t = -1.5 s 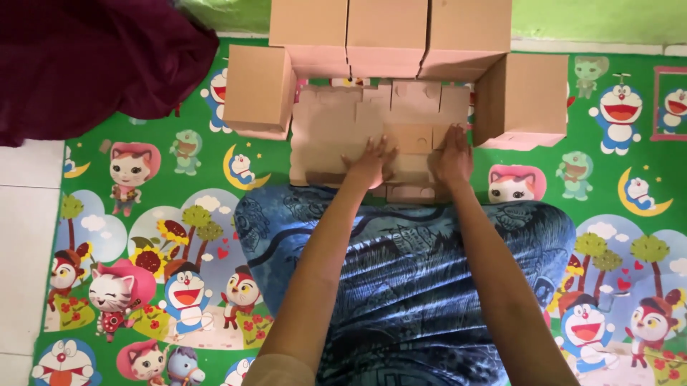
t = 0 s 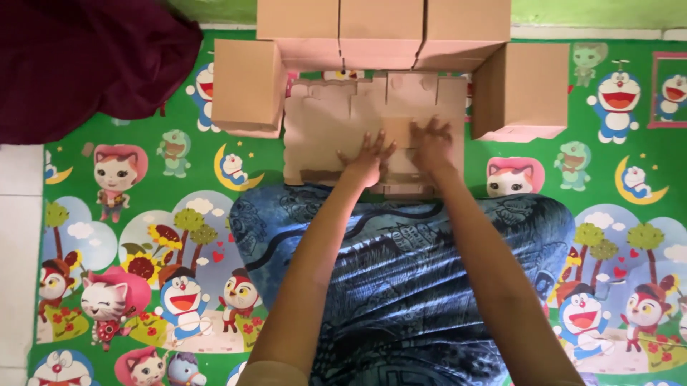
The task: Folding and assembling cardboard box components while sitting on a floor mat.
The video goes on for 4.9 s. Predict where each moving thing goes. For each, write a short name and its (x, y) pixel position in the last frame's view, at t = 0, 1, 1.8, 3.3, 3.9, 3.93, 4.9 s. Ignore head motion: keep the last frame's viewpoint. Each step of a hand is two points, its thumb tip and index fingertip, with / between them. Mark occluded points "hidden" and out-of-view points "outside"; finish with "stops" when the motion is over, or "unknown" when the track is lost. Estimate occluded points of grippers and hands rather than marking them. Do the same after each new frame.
left hand: (383, 166)/(396, 143) (354, 125)/(352, 102) (367, 137)/(355, 107) (348, 156)/(341, 124) (327, 153)/(331, 127) (323, 151)/(328, 125) (314, 135)/(310, 122)
right hand: (419, 152)/(413, 116) (393, 162)/(380, 127) (389, 138)/(395, 111) (357, 153)/(359, 117) (351, 164)/(349, 120) (351, 164)/(346, 120) (343, 146)/(323, 130)

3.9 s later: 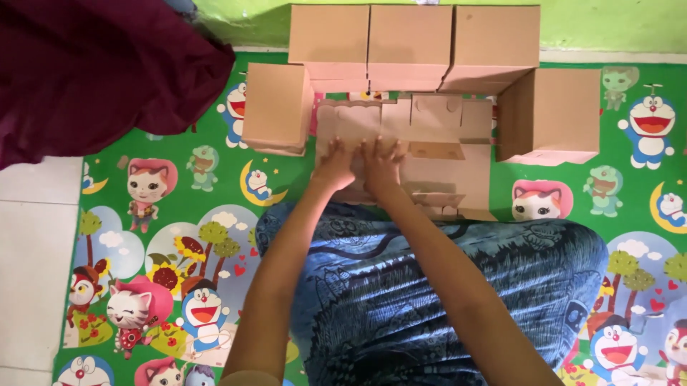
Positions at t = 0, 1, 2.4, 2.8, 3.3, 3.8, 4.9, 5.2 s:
die-cut cardboard box blank: (403, 165) (400, 166) (402, 172) (385, 168) (391, 157) (409, 127) (374, 248) (372, 247)
left hand: (342, 172)/(348, 147) (334, 156)/(331, 143) (349, 188)/(329, 164) (375, 171)/(376, 141) (482, 189)/(483, 191) (450, 161)/(445, 139) (428, 288)/(413, 275) (426, 286)/(412, 274)
right hand: (370, 185)/(366, 142) (362, 168)/(343, 151) (337, 171)/(326, 151) (422, 197)/(434, 195) (427, 180)/(435, 200) (435, 201)/(441, 211) (441, 280)/(437, 275) (433, 278)/(432, 274)

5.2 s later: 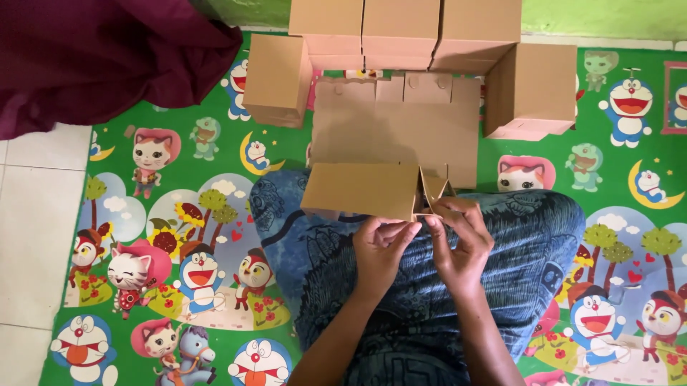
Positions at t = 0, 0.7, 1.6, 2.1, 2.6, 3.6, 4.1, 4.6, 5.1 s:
die-cut cardboard box blank: (371, 191) (381, 177) (388, 132) (385, 123) (383, 125) (394, 123) (386, 127) (381, 139) (381, 140)
left hand: (421, 227)/(408, 219) (435, 234)/(412, 211) (375, 207)/(382, 195) (432, 209)/(429, 195) (438, 198)/(426, 187) (430, 194)/(441, 189) (418, 165)/(411, 167) (418, 190)/(416, 184) (422, 195)/(413, 183)
right hand: (427, 216)/(427, 211) (417, 221)/(419, 220) (450, 205)/(457, 186) (437, 191)/(438, 185) (429, 171)/(433, 177) (457, 150)/(457, 153) (449, 164)/(448, 161) (428, 182)/(427, 181) (426, 190)/(424, 190)

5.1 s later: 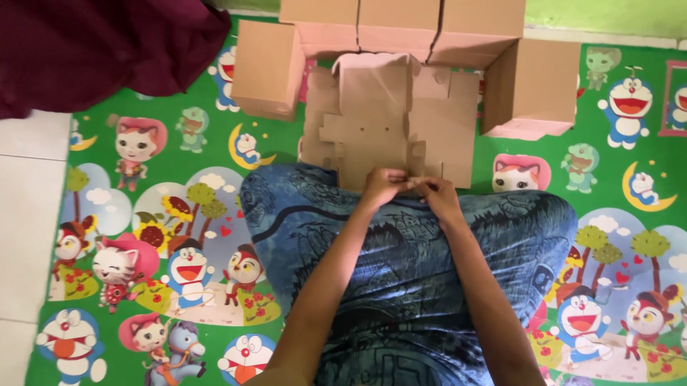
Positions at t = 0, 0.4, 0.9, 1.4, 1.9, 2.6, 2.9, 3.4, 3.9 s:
die-cut cardboard box blank: (374, 129) (376, 124) (372, 119) (374, 123) (368, 125) (370, 140) (368, 144) (369, 148) (370, 142)
left hand: (414, 185)/(405, 172) (418, 186)/(409, 175) (402, 173)/(403, 164) (350, 178)/(333, 170) (341, 166)/(330, 161) (392, 146)/(390, 144) (396, 169)/(395, 160) (402, 166)/(397, 155) (403, 168)/(390, 160)
right hand: (418, 180)/(416, 180) (417, 184)/(415, 184) (408, 178)/(411, 178) (406, 177)/(416, 162) (398, 174)/(412, 159) (416, 168)/(415, 167) (410, 160)/(409, 163) (409, 163)/(408, 162) (407, 157)/(411, 155)

